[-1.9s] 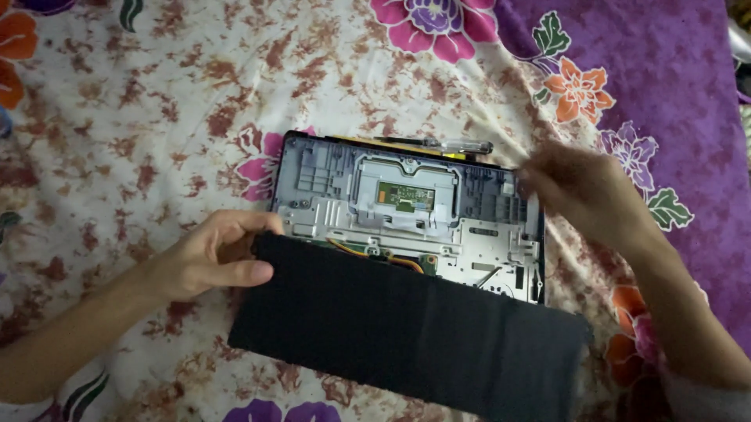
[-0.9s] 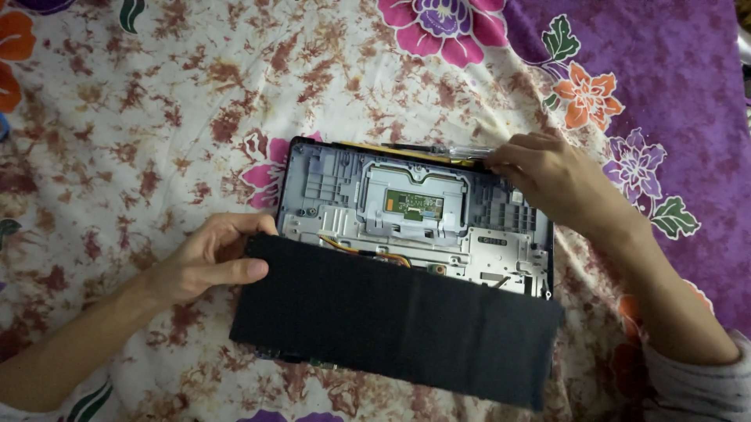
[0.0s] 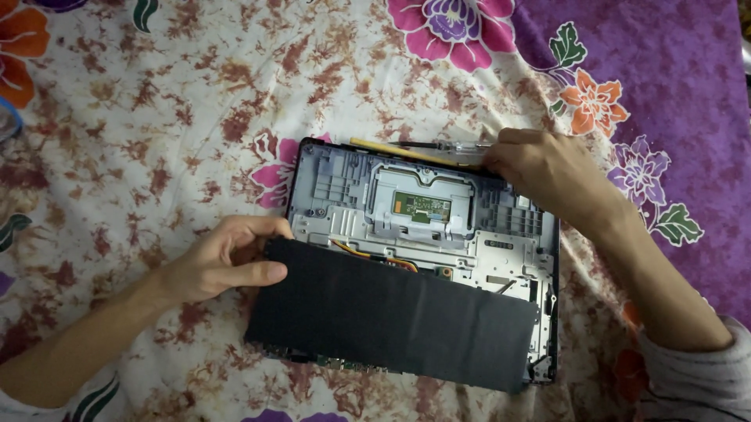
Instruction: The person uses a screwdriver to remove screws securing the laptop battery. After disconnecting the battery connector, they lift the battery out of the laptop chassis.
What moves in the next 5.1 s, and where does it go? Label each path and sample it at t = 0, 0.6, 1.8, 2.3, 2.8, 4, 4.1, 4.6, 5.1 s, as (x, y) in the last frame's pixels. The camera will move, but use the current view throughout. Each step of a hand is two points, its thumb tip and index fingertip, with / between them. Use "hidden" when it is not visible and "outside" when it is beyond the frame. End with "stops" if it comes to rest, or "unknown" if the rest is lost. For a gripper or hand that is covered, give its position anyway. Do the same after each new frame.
black laptop battery: (393, 315) (397, 308) (402, 250) (405, 252) (414, 247) (403, 250) stops
long yellow-handled brush: (425, 157) (439, 164) (482, 293) (527, 303) (488, 357) (547, 287) (545, 285) (507, 303) (574, 305)
left hand: (283, 269)/(300, 251) (290, 274)/(285, 268) (293, 263)/(285, 258) (297, 257)/(290, 246) (306, 245)/(305, 231) (305, 251)/(298, 247) (305, 251)/(298, 249) (306, 249)/(308, 242) (307, 252)/(303, 249)
right hand: (495, 172)/(494, 169) (525, 181)/(510, 171) (494, 270)/(489, 283) (477, 254)/(475, 255) (449, 317)/(433, 320) (501, 262)/(487, 253) (486, 261)/(480, 249) (468, 283)/(457, 281) (485, 291)/(475, 287)

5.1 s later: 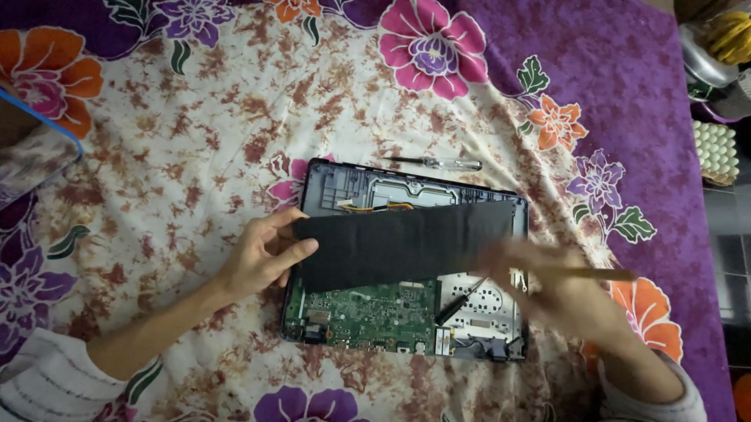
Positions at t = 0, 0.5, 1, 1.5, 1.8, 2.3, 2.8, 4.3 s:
black laptop battery: (405, 245) (408, 263) (417, 258) (417, 257) (417, 257) (414, 256) (427, 268) (444, 232)
long yellow-handled brush: (552, 271) (588, 300) (628, 311) (658, 258) (676, 244) (578, 285) (659, 196) (580, 180)
left hand: (314, 248)/(310, 247) (318, 272)/(321, 259) (314, 268)/(315, 250) (312, 269)/(313, 251) (312, 269)/(313, 251) (313, 267)/(312, 247) (320, 271)/(321, 264) (340, 203)/(354, 203)
right hand: (479, 277)/(470, 273) (510, 279)/(498, 271) (539, 269)/(535, 269) (570, 249)/(566, 245) (606, 229)/(599, 244) (499, 272)/(490, 259) (607, 200)/(574, 225) (557, 203)/(548, 215)

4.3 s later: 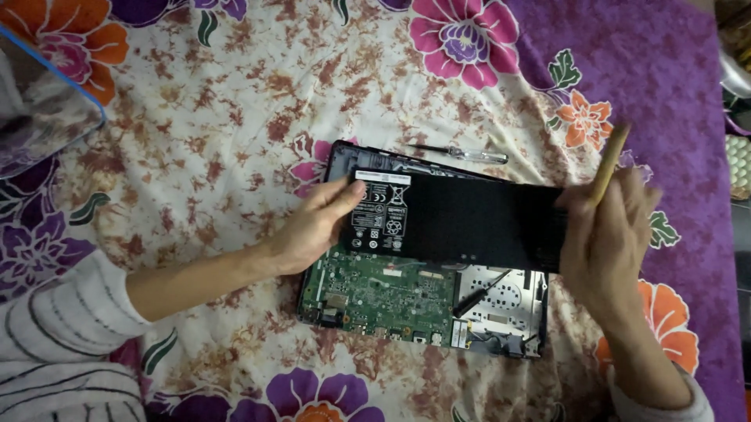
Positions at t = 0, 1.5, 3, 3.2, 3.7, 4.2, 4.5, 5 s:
black laptop battery: (460, 222) (447, 228) (457, 228) (459, 230) (457, 229) (434, 222) (438, 223) (427, 229)
long yellow-handled brush: (603, 176) (484, 249) (494, 320) (534, 252) (549, 287) (578, 246) (576, 251) (589, 250)
left hand: (356, 186)/(370, 188) (359, 208)/(380, 199) (363, 208)/(356, 233) (364, 207)/(354, 233) (362, 203)/(358, 230) (328, 184)/(324, 216) (330, 185)/(336, 211) (330, 186)/(350, 160)
right hand: (578, 198)/(567, 210) (419, 239)/(412, 240) (449, 298)/(439, 297) (488, 245)/(468, 241) (490, 255)/(473, 259) (509, 235)/(494, 238) (502, 243)/(487, 244) (508, 246)/(497, 234)

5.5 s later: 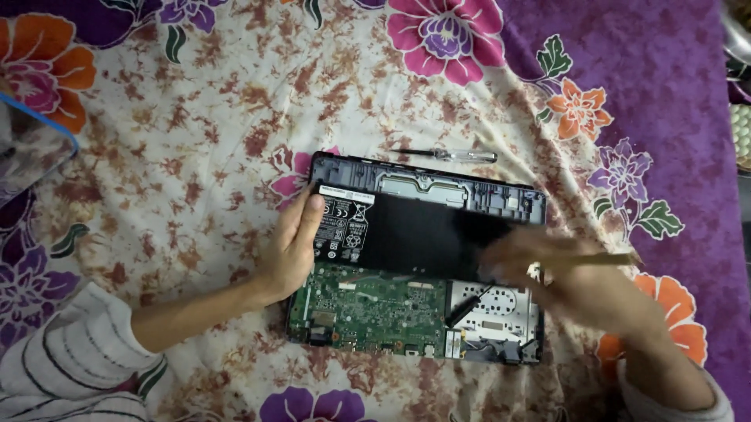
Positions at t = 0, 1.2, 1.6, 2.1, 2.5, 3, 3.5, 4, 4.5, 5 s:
long yellow-handled brush: (563, 260) (576, 275) (654, 245) (615, 239) (611, 189) (618, 193) (668, 186) (593, 209) (508, 180) (452, 166)
left hand: (316, 202)/(329, 168) (314, 201)/(330, 168) (311, 202)/(329, 165) (320, 210)/(333, 174) (322, 211)/(341, 206) (320, 210)/(334, 174) (317, 211)/(331, 175) (321, 212)/(341, 206) (322, 216)/(332, 192) (320, 215)/(342, 191)
right hand: (506, 271)/(491, 261) (554, 263)/(543, 252) (580, 232)/(573, 234) (528, 233)/(511, 225) (530, 215)/(520, 217) (546, 223)/(534, 221) (579, 226)/(558, 221) (503, 227)/(485, 212) (411, 209)/(394, 201) (371, 202)/(360, 199)

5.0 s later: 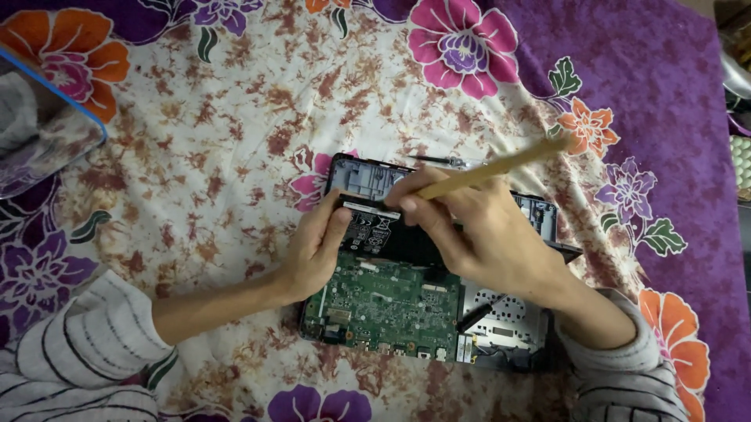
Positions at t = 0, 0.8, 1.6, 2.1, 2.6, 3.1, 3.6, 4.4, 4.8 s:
long yellow-handled brush: (479, 173) (472, 209) (667, 250) (705, 264) (703, 258) (690, 258) (654, 229) (580, 163) (480, 199)
left hand: (343, 217)/(362, 196) (344, 216)/(362, 214) (342, 218)/(359, 220) (345, 213)/(362, 187) (345, 212)/(361, 183) (349, 212)/(366, 183) (350, 215)/(368, 190) (349, 220)/(368, 206) (350, 221)/(370, 209)
right hand: (402, 204)/(390, 201) (401, 215)/(390, 202) (583, 245)/(561, 253) (636, 250)/(612, 259) (625, 247)/(594, 242) (607, 249)/(571, 254) (550, 221)/(522, 219) (479, 194)/(463, 200) (433, 198)/(428, 195)

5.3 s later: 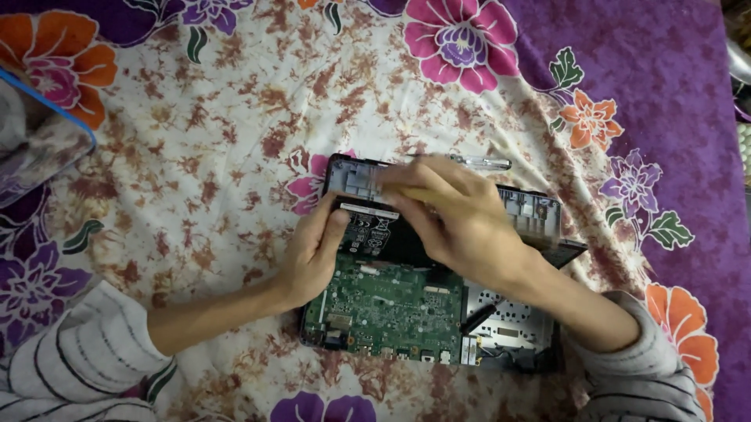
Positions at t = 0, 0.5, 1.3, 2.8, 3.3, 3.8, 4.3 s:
long yellow-handled brush: (452, 205) (533, 206) (698, 197) (679, 267) (618, 255) (591, 209) (525, 215)
left hand: (343, 219)/(367, 203) (341, 218)/(362, 211) (338, 213)/(356, 181) (338, 209)/(355, 177) (341, 209)/(359, 176) (344, 215)/(364, 203) (343, 217)/(364, 211)
right hand: (387, 203)/(378, 190) (461, 213)/(453, 216) (598, 220)/(582, 216) (571, 255)/(550, 240) (542, 242)/(524, 233) (487, 223)/(463, 210) (427, 210)/(413, 208)

